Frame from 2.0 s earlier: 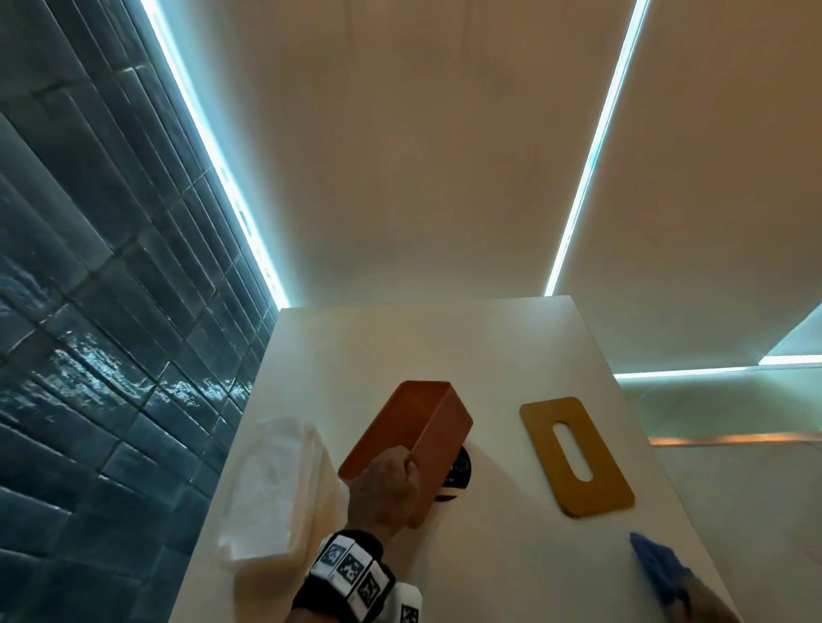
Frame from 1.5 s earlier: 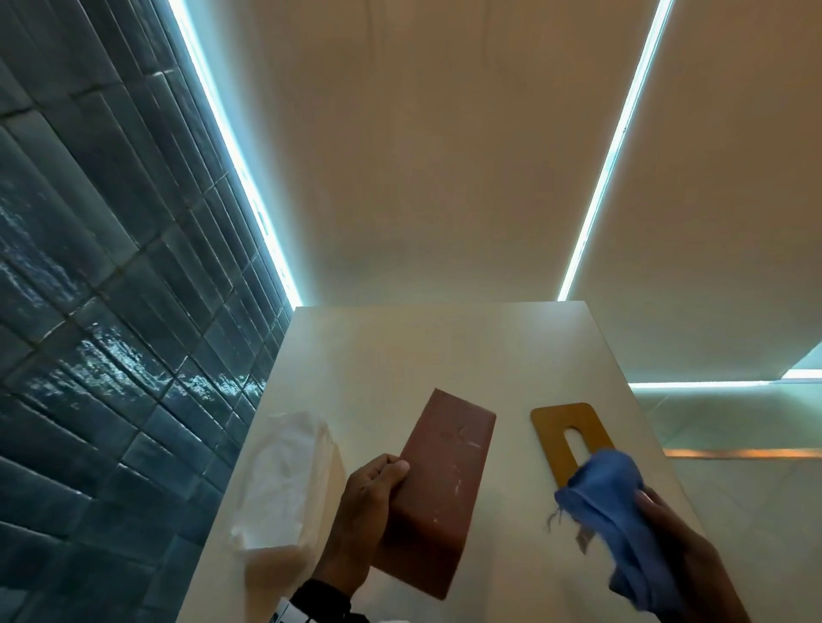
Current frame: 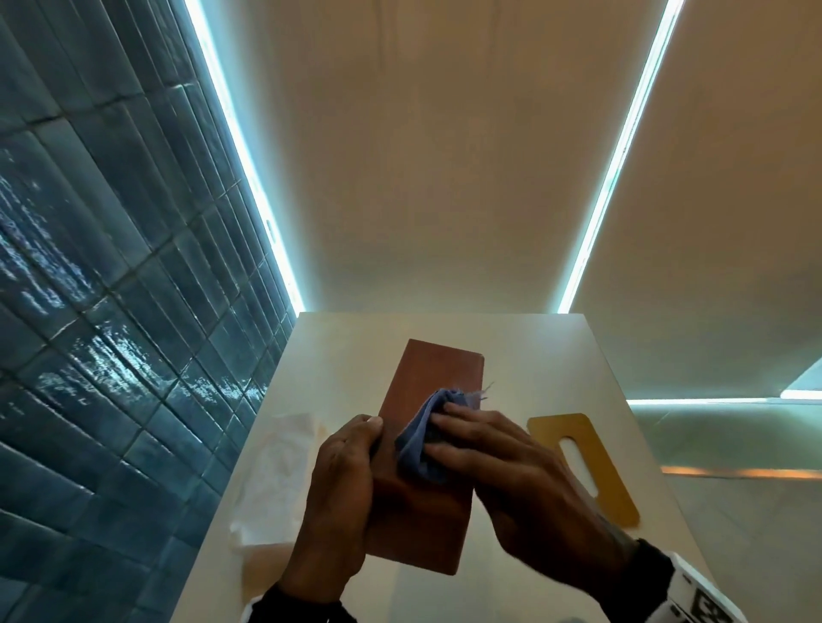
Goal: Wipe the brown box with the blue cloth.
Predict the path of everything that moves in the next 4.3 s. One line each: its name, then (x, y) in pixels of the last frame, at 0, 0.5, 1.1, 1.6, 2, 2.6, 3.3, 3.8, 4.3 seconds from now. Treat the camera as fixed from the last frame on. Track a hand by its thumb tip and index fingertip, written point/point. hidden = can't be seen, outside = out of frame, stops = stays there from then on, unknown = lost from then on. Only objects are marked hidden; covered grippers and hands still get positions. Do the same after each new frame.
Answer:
brown box: (424, 473) (433, 481) (437, 483) (478, 478) (468, 485) (450, 499) (443, 490) (451, 484) (450, 502)
blue cloth: (429, 430) (431, 404) (440, 384) (556, 419) (541, 418) (450, 407) (473, 397) (488, 392) (528, 437)
left hand: (379, 416)/(405, 436) (383, 426)/(399, 460) (391, 439)/(411, 477) (451, 535)/(463, 481) (445, 529)/(470, 487) (432, 519)/(448, 466) (426, 510)/(435, 480) (450, 494)/(437, 467) (433, 510)/(441, 492)
right hand: (461, 475)/(420, 442) (469, 455)/(422, 419) (477, 425)/(436, 392) (566, 417)/(559, 374) (552, 411)/(526, 375) (488, 447)/(442, 409) (512, 436)/(462, 397) (518, 405)/(476, 376) (544, 417)/(517, 391)

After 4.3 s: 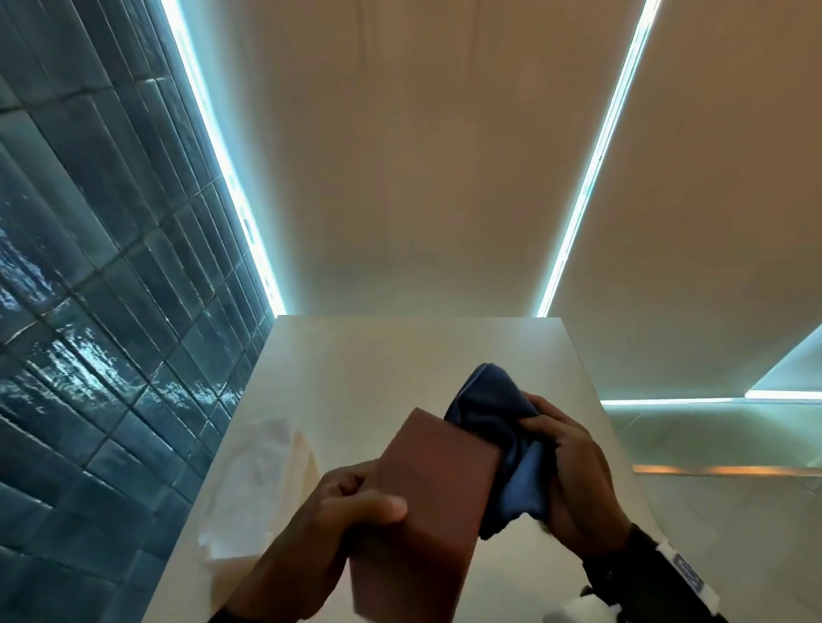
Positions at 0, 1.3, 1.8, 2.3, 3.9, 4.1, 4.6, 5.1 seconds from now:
brown box: (424, 511) hidden hidden (416, 511) (438, 505) (431, 506) (429, 494) (427, 503)
blue cloth: (503, 443) hidden hidden (390, 451) (453, 401) (409, 427) (456, 394) (434, 396)

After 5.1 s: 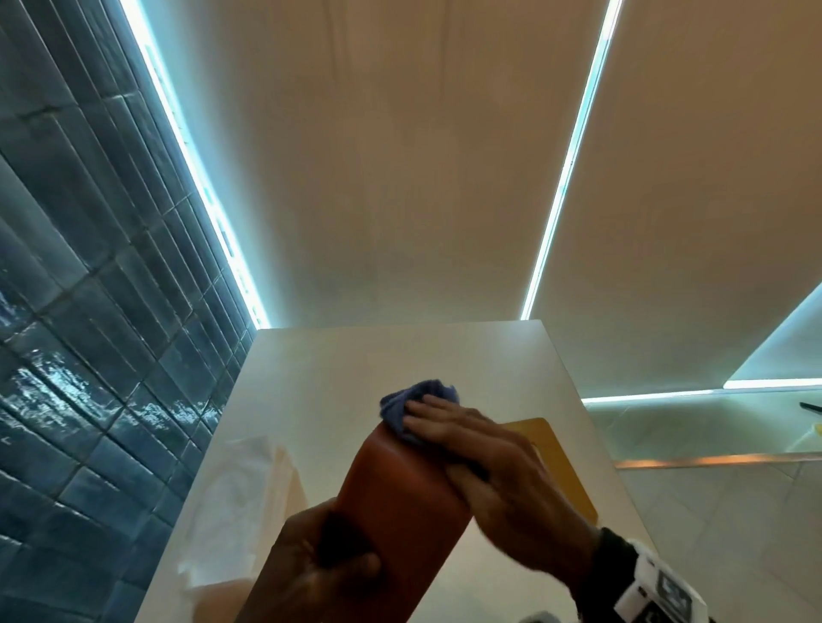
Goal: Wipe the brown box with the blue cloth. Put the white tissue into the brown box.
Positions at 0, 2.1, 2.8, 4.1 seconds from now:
brown box: (401, 518) (396, 498) (390, 487) (390, 487)
blue cloth: (414, 406) (635, 608) stops
stack of white tissues: (229, 513) (229, 513) (229, 513) (242, 498)
left hand: (391, 591)/(395, 518) (409, 540)/(432, 532) (351, 533)/(367, 511) (234, 518)/(215, 521)
right hand: (442, 451)/(403, 414) (556, 602)/(568, 618) (349, 581)/(357, 597) (249, 504)/(285, 489)

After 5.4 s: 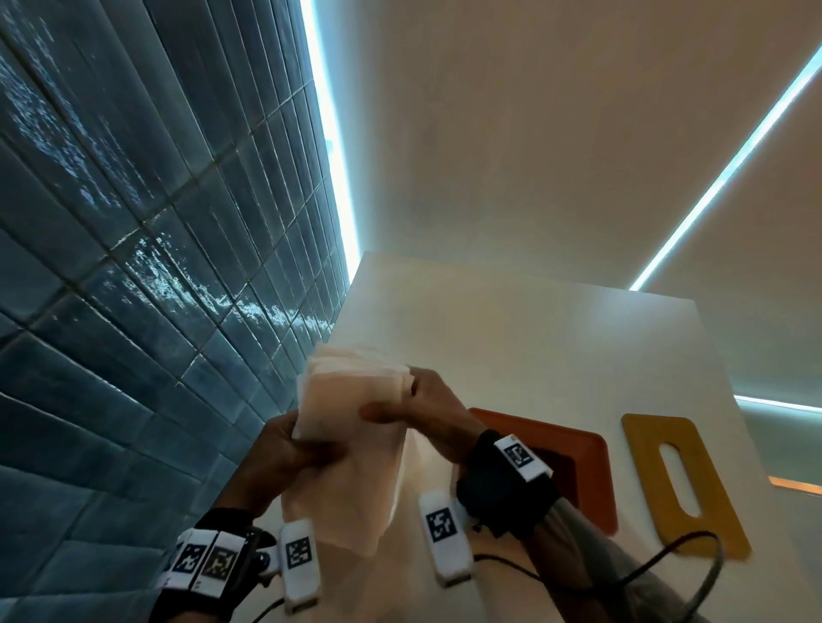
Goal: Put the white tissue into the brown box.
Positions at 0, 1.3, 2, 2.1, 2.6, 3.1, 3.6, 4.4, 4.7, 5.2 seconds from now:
stack of white tissues: (352, 447) (550, 459) (549, 475) (553, 474) (541, 476) (527, 476) (531, 483) stops
stack of white tissues: hidden (370, 458) (370, 458) (370, 458) (370, 458) (370, 458) (370, 458) (384, 442) (384, 450) (408, 462)
left hand: (349, 459)/(344, 431) (492, 442)/(472, 419) (486, 482)/(495, 440) (489, 477)/(498, 435) (489, 480)/(485, 442) (467, 468)/(480, 457) (359, 466)/(335, 450) (390, 452)/(366, 446) (388, 445)/(377, 424) (398, 474)/(402, 443)
right hand: (362, 417)/(362, 385) (586, 475)/(597, 458) (578, 483)/(580, 450) (579, 481)/(586, 436) (561, 495)/(567, 461) (563, 485)/(567, 482) (397, 510)/(405, 509) (401, 513)/(402, 515) (396, 482)/(406, 487) (430, 389)/(415, 393)

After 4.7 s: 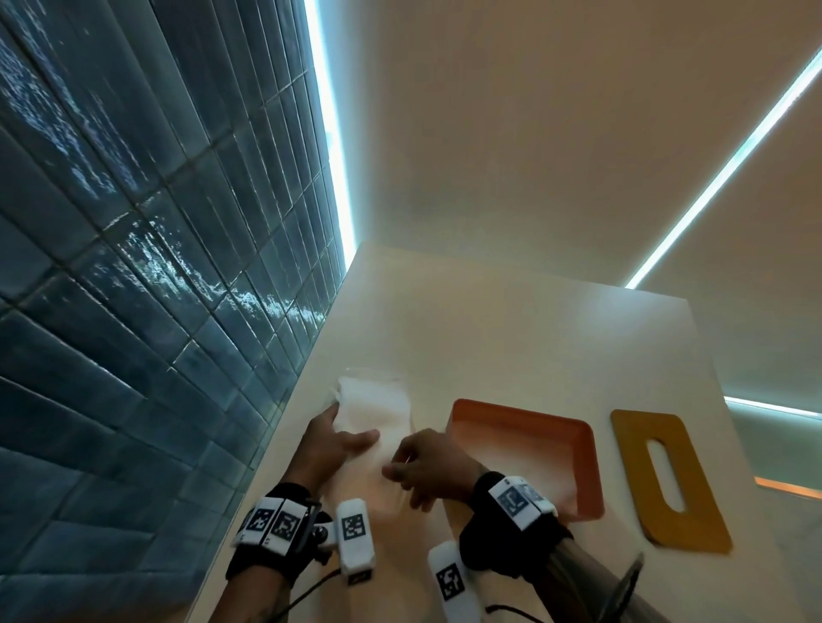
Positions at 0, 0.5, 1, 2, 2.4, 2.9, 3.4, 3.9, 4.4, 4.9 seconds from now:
stack of white tissues: (371, 437) (394, 447) (455, 407) (540, 462) (534, 468) (516, 464) (538, 475) stops
stack of white tissues: hidden hidden (402, 460) (402, 460) (402, 460) (402, 460) (380, 439) (379, 433) (371, 427) (379, 468)
left hand: (376, 432)/(366, 411) (383, 458)/(390, 429) (396, 408)/(389, 399) (474, 450)/(485, 413) (479, 477)/(482, 441) (425, 433)/(436, 419) (380, 466)/(346, 454) (389, 450)/(374, 450) (369, 429)/(379, 439) (379, 468)/(381, 462)
right hand: (383, 468)/(393, 474) (419, 377)/(405, 380) (508, 394)/(500, 380) (572, 455)/(569, 433) (557, 488)/(548, 449) (545, 469)/(547, 446) (396, 501)/(405, 494) (410, 478)/(410, 461) (418, 429)/(417, 452) (414, 385)/(398, 413)

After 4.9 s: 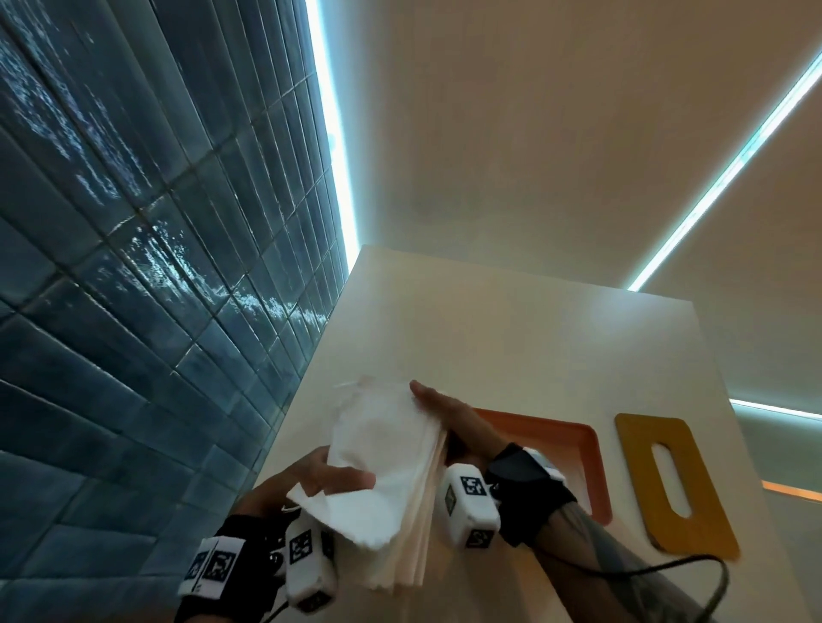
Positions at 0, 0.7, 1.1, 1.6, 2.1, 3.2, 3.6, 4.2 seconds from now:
stack of white tissues: (380, 475) (517, 425) (554, 426) (541, 457) (540, 463) (509, 466) (525, 467) (525, 467)
stack of white tissues: hidden (393, 444) (393, 444) (393, 444) (393, 444) (393, 444) (393, 444) (375, 447)
left hand: (381, 474)/(383, 468) (448, 436)/(450, 421) (506, 420)/(478, 399) (489, 449)/(475, 397) (480, 469)/(482, 399) (415, 437)/(424, 416) (378, 474)/(339, 452) (366, 440)/(362, 438)
right hand: (416, 390)/(400, 417) (560, 402)/(547, 403) (576, 430)/(567, 416) (560, 452)/(577, 438) (564, 456)/(583, 422) (550, 480)/(555, 444) (407, 503)/(416, 478) (408, 517)/(414, 482)

